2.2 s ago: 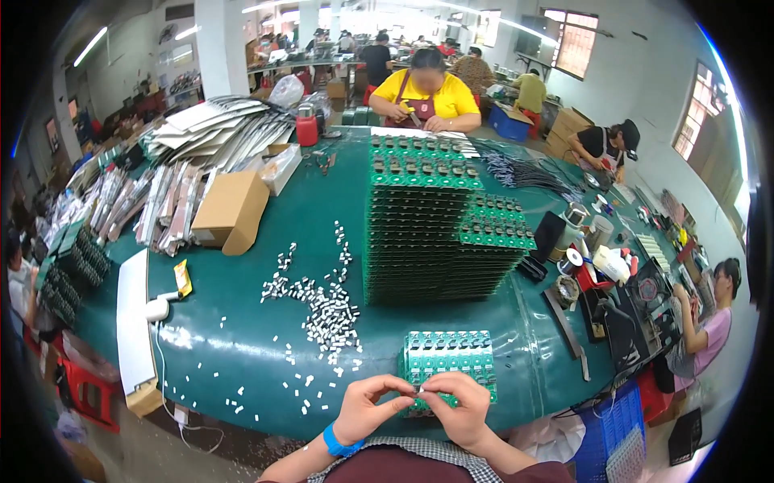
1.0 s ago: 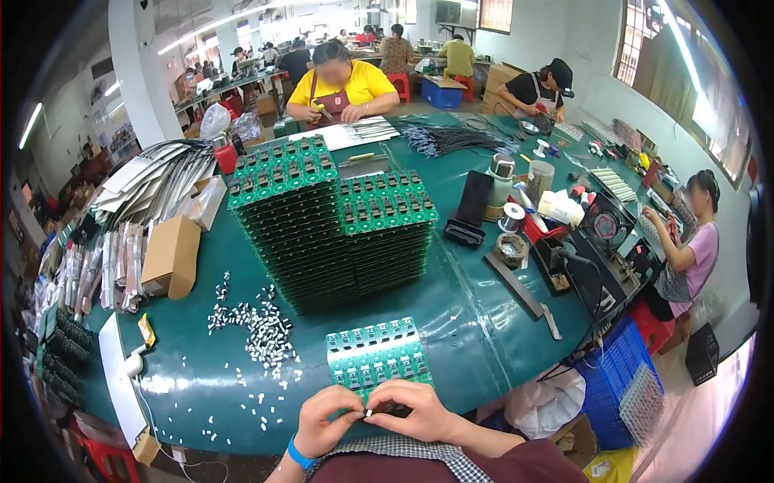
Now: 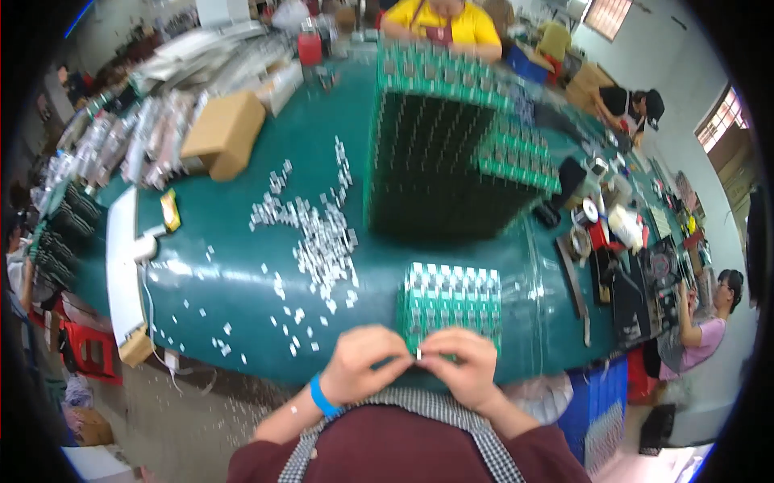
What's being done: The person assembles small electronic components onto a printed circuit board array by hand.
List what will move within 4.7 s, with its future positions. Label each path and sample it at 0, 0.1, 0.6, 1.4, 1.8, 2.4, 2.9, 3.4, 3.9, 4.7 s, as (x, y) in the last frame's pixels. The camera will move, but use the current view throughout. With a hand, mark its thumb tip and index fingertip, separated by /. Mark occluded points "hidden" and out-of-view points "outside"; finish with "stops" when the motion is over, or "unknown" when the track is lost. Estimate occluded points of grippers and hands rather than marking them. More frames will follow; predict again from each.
small black and white component: (418, 355) (447, 318) (424, 289) (420, 288) hidden hidden hidden hidden hidden hidden
small black and white component: hidden hidden hidden hidden (351, 278) (411, 332) (416, 338) (416, 347) (421, 343) (443, 287)
left hand: (406, 359)/(401, 355) (381, 328)/(373, 328) (357, 301)/(356, 287) (346, 286)/(347, 278) (347, 290)/(349, 271) (402, 336)/(402, 323) (406, 340)/(402, 330) (412, 346)/(403, 339) (411, 342)/(412, 334) (333, 289)/(327, 272)
right hand: (425, 354)/(428, 346) (450, 323)/(452, 316) (435, 293)/(431, 285) (433, 294)/(426, 288) (431, 300)/(423, 287) (415, 336)/(414, 322) (412, 347)/(417, 332) (412, 355)/(416, 339) (424, 347)/(426, 335) (450, 293)/(449, 284)

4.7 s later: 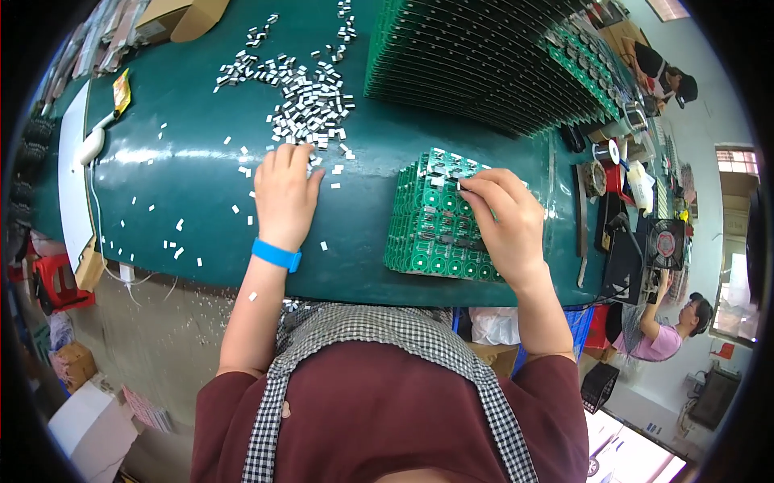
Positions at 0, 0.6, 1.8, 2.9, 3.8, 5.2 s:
left hand: (311, 170)/(306, 149) (323, 166)/(320, 156) (359, 110)/(349, 104) (315, 151)/(315, 140) (315, 150)/(317, 142) (318, 155)/(321, 145)
right hand: (468, 194)/(469, 183) (480, 186)/(475, 177) (463, 162)/(468, 158) (478, 190)/(478, 181) (466, 188)/(463, 178) (465, 197)/(457, 185)

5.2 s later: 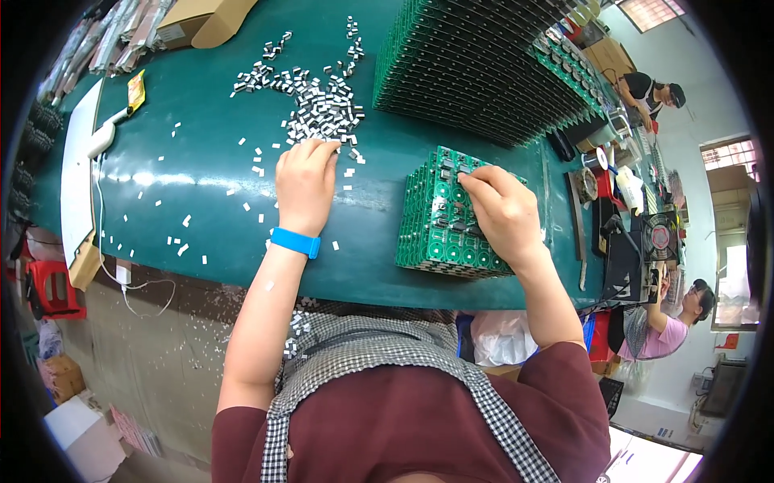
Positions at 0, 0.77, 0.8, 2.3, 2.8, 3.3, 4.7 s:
small black and white component: hidden (468, 226) (470, 225) (448, 285) (449, 289) (452, 272) (437, 231)
left hand: (332, 155)/(335, 145) (452, 238)/(448, 227) (452, 238)/(448, 228) (425, 281)/(436, 271) (433, 288)/(444, 273) (437, 271)/(439, 261) (427, 229)/(431, 189)
right hand: (473, 190)/(465, 178) (468, 231)/(472, 217) (467, 230)/(472, 217) (440, 287)/(451, 271) (444, 292)/(453, 277) (451, 277)/(460, 263) (444, 245)/(449, 215)

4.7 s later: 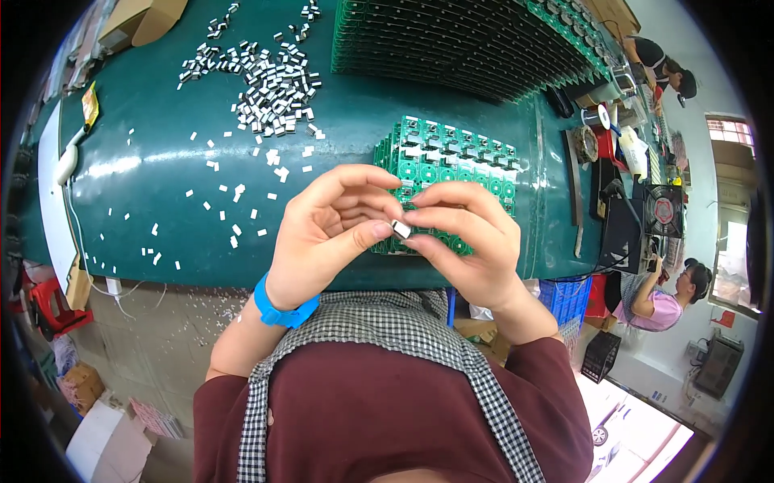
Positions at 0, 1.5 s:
small black and white component: (400, 228) (418, 253)
left hand: (388, 228)/(391, 179) (404, 254)/(410, 238)
right hand: (411, 239)/(413, 211) (416, 255)/(423, 242)

